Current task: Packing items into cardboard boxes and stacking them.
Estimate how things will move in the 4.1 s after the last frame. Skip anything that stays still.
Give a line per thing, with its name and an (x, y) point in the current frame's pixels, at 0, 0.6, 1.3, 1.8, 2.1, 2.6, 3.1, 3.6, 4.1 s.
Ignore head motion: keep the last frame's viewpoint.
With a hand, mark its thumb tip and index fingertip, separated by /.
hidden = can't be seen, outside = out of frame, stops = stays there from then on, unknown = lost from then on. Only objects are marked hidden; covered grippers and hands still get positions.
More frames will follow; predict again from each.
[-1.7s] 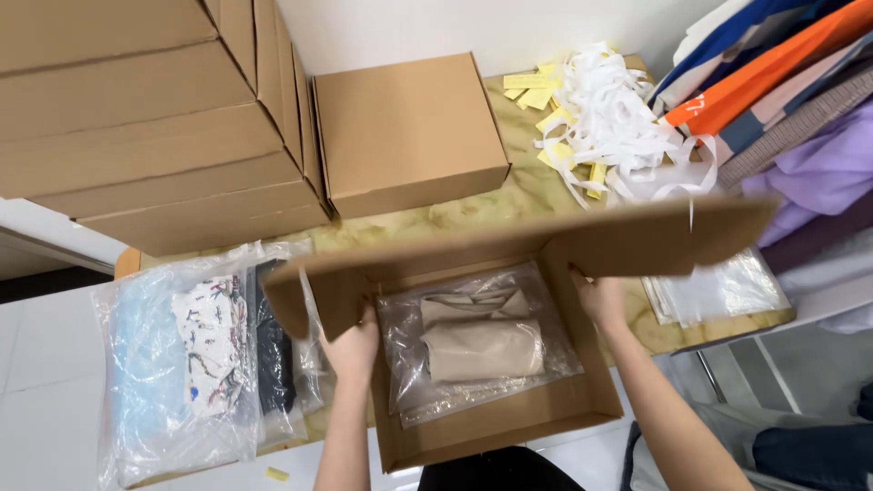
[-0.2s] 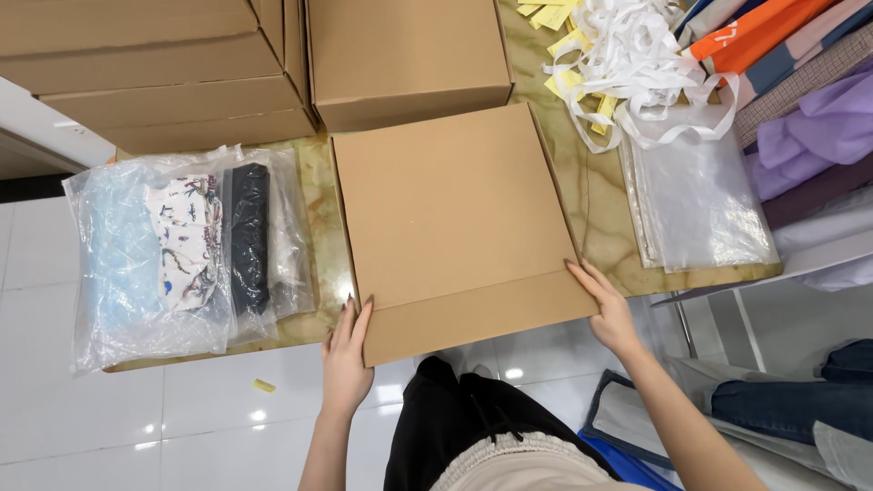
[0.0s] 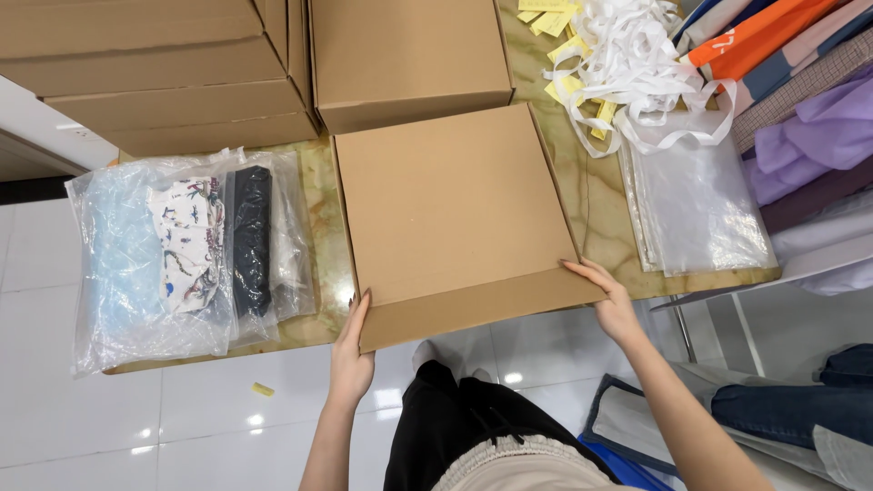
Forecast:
cardboard mailer box (packed with beige garment): (457, 222) (468, 187) (466, 141) (461, 134) (466, 126) (441, 115) (447, 106) (452, 202) (437, 222)
left hand: (367, 339)/(367, 293) (272, 196)/(284, 155) (278, 119)/(277, 101) (273, 98)/(271, 90) (294, 91)/(273, 64) (338, 96)/(311, 64) (383, 60)/(375, 30) (367, 240)/(333, 191) (392, 311)/(364, 267)
right hand: (593, 292)/(566, 265) (671, 142)/(623, 126) (648, 75)/(634, 87) (655, 71)/(651, 99) (659, 76)/(633, 56) (541, 97)/(565, 37) (477, 50)/(479, 17) (567, 214)/(600, 158) (529, 281)/(558, 230)

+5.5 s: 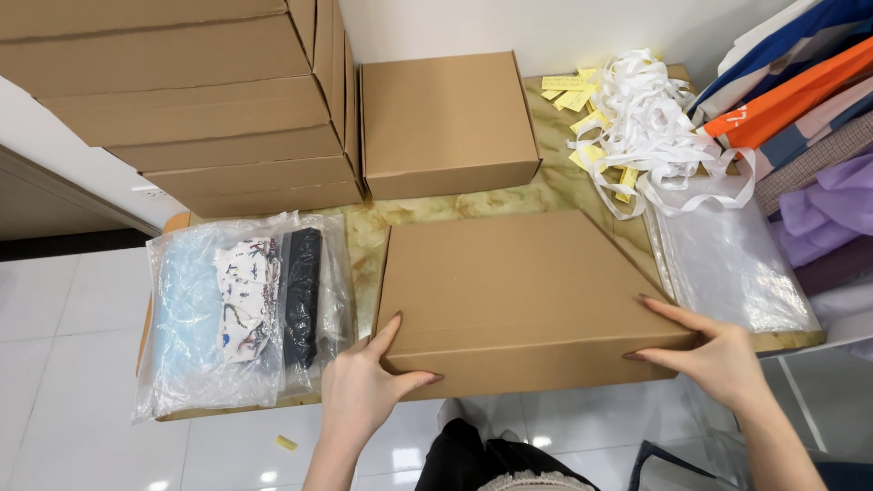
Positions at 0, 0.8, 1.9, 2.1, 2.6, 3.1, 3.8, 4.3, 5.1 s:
cardboard mailer box (packed with beige garment): (511, 300) (468, 146) (449, 96) stops
left hand: (436, 378)/(396, 316) (414, 224)/(386, 179) (431, 188)/(419, 139) (428, 220)/(409, 178) (410, 316)/(378, 289) (256, 281)/(196, 252) outside outside outside
right hand: (640, 358)/(647, 302) (558, 203)/(566, 161) (487, 186)/(507, 131) (488, 218)/(506, 170) (462, 311)/(471, 270) (343, 256)/(353, 186) outside outside outside

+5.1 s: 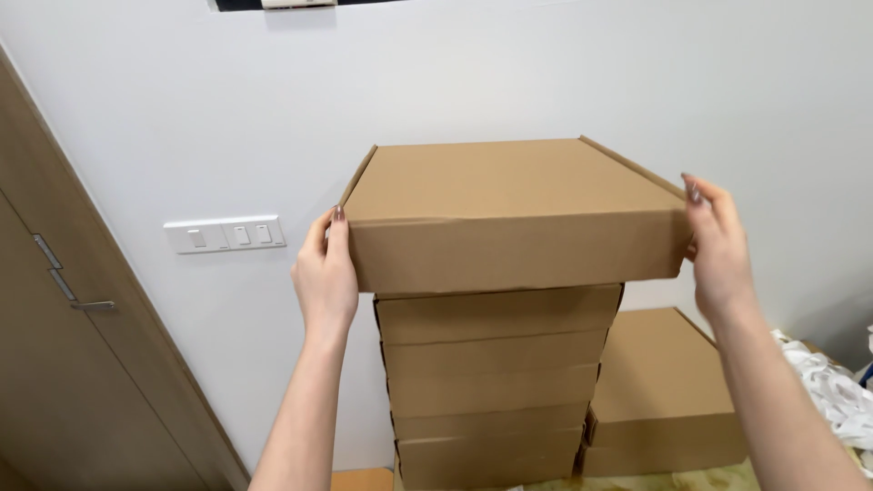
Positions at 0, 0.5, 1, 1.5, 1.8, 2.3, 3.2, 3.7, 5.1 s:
cardboard mailer box (packed with patterned garment): (507, 215) (509, 244) (611, 489) outside outside outside outside outside outside
left hand: (337, 213)/(349, 211) (335, 281)/(343, 244) outside outside outside outside outside outside (644, 436)/(634, 441)
right hand: (690, 193)/(677, 183) (700, 255)/(696, 216) outside outside outside outside outside outside outside

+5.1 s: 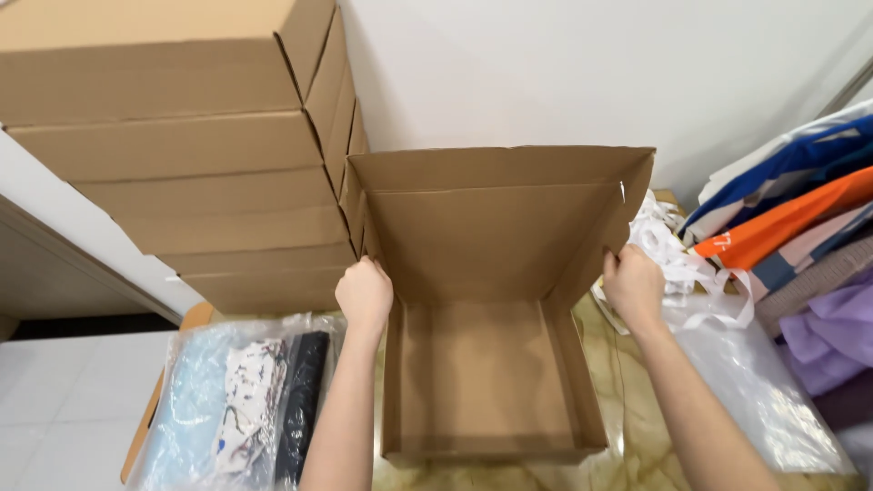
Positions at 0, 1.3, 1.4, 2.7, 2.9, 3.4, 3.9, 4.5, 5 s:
cardboard mailer box (packed with patterned garment): (491, 327) (460, 319) (460, 319) (460, 319) (460, 319) (460, 319) (460, 319) (460, 319) (483, 319)
white patterned garment in clear plastic bag: (252, 402) (252, 402) (248, 396) (253, 450) (258, 447) (388, 383) (483, 365) (477, 356) (477, 356)
left hand: (373, 265)/(369, 269) outside outside outside outside (319, 424)/(322, 418) (436, 374)/(409, 341) (392, 270)/(368, 255) (373, 272)/(370, 278)
right hand: (607, 253)/(615, 264) (297, 355)/(298, 327) (284, 353)/(293, 319) (261, 377)/(274, 339) (254, 389)/(272, 375) (449, 330)/(461, 335) (544, 367)/(562, 341) (578, 267)/(612, 251) (595, 264)/(598, 276)

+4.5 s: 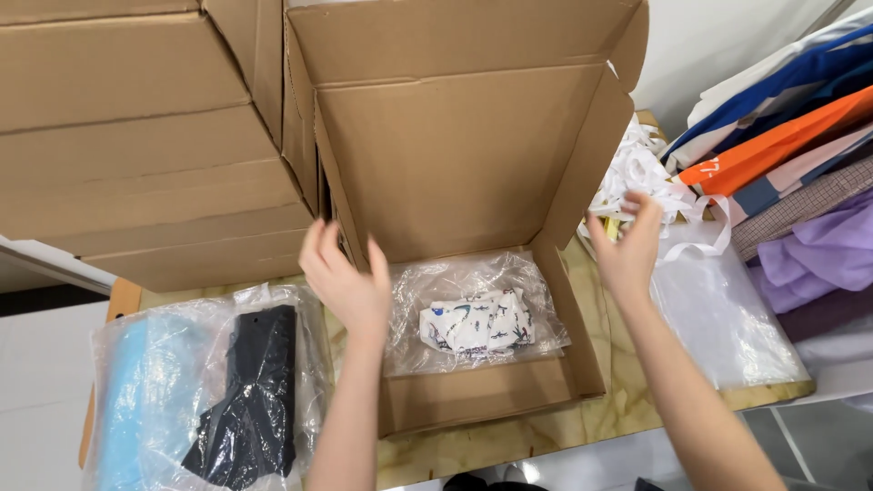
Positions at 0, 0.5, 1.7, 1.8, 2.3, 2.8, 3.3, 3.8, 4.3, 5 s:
cardboard mailer box (packed with patterned garment): (471, 266) (478, 281) (484, 356) (484, 356) (545, 404) (542, 352) (541, 376) (490, 350) (490, 342) (521, 388)
left hand: (371, 239)/(339, 224) (346, 240)/(341, 246) outside/(397, 436) outside/(396, 433) (340, 430)/(348, 360) (368, 342)/(336, 278) (358, 405)/(359, 361) (406, 454)/(369, 423) (449, 360)/(426, 330) (452, 477)/(409, 430)
right hand: (588, 216)/(627, 197) (598, 208)/(599, 220) (632, 446)/(593, 387) (631, 435)/(594, 384) (724, 325)/(675, 293) (671, 275)/(644, 233) (678, 333)/(651, 305) (614, 402)/(599, 384) (513, 346)/(522, 309) (615, 439)/(616, 376)

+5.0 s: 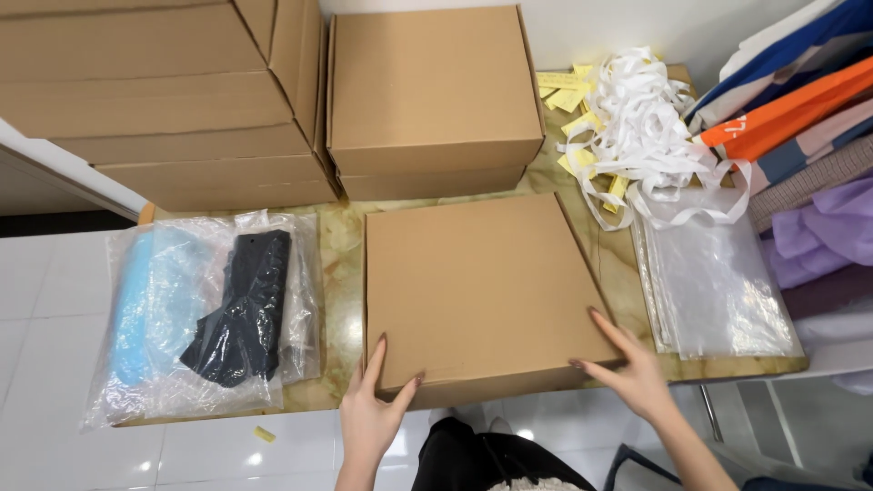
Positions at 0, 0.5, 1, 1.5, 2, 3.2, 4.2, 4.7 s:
cardboard mailer box (packed with patterned garment): (484, 297) (537, 311) (480, 152) (445, 101) (438, 56) (444, 71) stops
left hand: (417, 379)/(383, 335) (417, 369)/(379, 327) (368, 193)/(338, 160) (403, 197)/(379, 156) (407, 151)/(385, 99) (185, 276)/(132, 246) outside outside
right hand: (578, 366)/(591, 310) (682, 345)/(684, 294) (617, 191)/(633, 144) (514, 180)/(535, 130) (486, 126)/(502, 75) (310, 242)/(308, 164) outside outside

